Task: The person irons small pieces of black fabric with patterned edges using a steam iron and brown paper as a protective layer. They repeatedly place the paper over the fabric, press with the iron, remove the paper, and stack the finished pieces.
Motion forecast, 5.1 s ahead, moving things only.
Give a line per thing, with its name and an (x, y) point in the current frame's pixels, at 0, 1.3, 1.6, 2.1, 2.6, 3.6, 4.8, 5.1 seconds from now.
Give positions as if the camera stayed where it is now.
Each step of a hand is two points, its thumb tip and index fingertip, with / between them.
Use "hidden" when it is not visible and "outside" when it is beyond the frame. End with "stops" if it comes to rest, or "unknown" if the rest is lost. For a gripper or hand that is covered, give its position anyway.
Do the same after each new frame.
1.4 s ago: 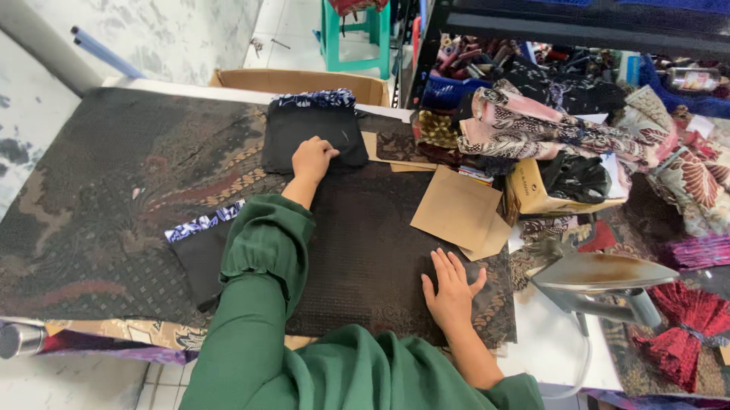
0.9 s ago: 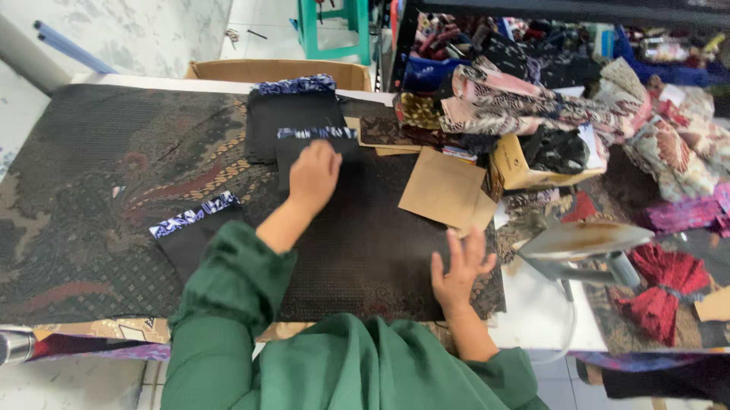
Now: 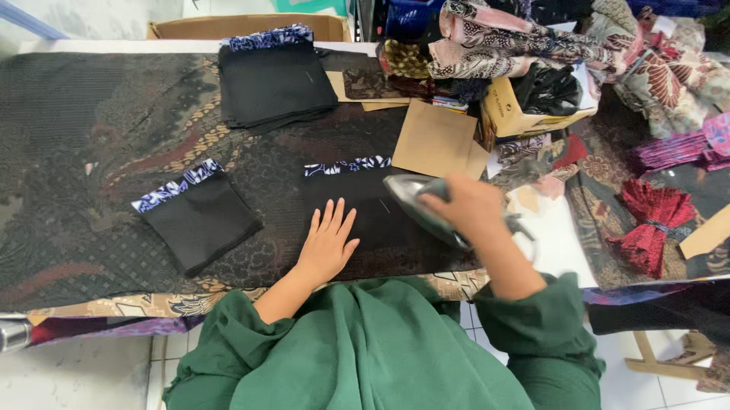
black fabric piece with blue patterned edge: (354, 202) (345, 199) (349, 199) (366, 128) (337, 176) (345, 192) stops
steam iron: (433, 210) (560, 195) stops
square brown paper: (435, 139) (435, 139) (431, 135) (421, 100) (367, 150) (335, 190) stops
left hand: (357, 242)/(353, 210) (329, 184)/(324, 167) (339, 173)/(329, 157) (342, 126)/(334, 121) (353, 239)/(349, 210) (321, 244)/(319, 222) (334, 229)/(331, 197) (328, 231)/(331, 197)
right hand: (424, 202)/(442, 191) (596, 195)/(605, 189) (428, 181)/(441, 151) (454, 139)/(447, 122) (390, 189)/(372, 173) (352, 234)/(342, 215) (371, 229)/(367, 212) (375, 228)/(370, 212)

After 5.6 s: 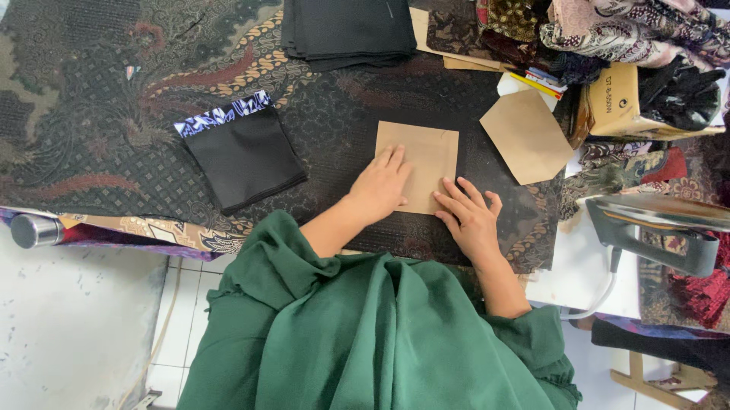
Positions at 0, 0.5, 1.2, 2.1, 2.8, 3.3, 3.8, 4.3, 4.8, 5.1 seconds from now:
steam iron: (659, 228) (659, 228) (659, 228) (659, 228) (659, 228) (659, 228) (659, 228) (659, 228) (618, 217) (490, 233)
left hand: (404, 205)/(409, 165) (382, 191)/(403, 152) (380, 188)/(402, 150) (425, 184)/(432, 151) (430, 188)/(432, 149) (430, 190)/(433, 153) (433, 189)/(447, 157) (424, 193)/(455, 170) stops
right hand: (437, 213)/(438, 195) (435, 214)/(440, 196) (439, 216)/(445, 198) (441, 217)/(445, 200) (453, 200)/(458, 186) (463, 124)/(467, 125) (451, 211)/(455, 199) (474, 242)/(496, 216) (640, 201)/(675, 205) (494, 200)/(520, 188)

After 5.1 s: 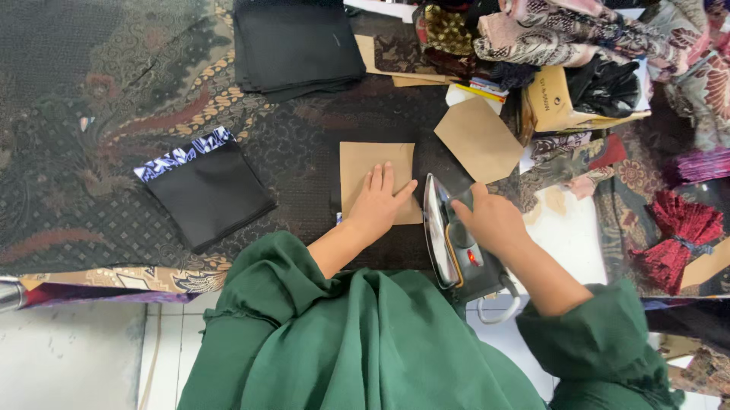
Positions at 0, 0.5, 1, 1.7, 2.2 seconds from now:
steam iron: (459, 236) (444, 216) (434, 188) (432, 205) (437, 211)
left hand: (389, 203)/(414, 178) (390, 201)/(408, 180) (397, 202)/(391, 184) (401, 174)/(395, 165) (417, 137)/(405, 134)
right hand: (455, 204)/(477, 190) (436, 186)/(457, 179) (421, 149)/(442, 145) (426, 165)/(446, 161) (429, 174)/(449, 168)

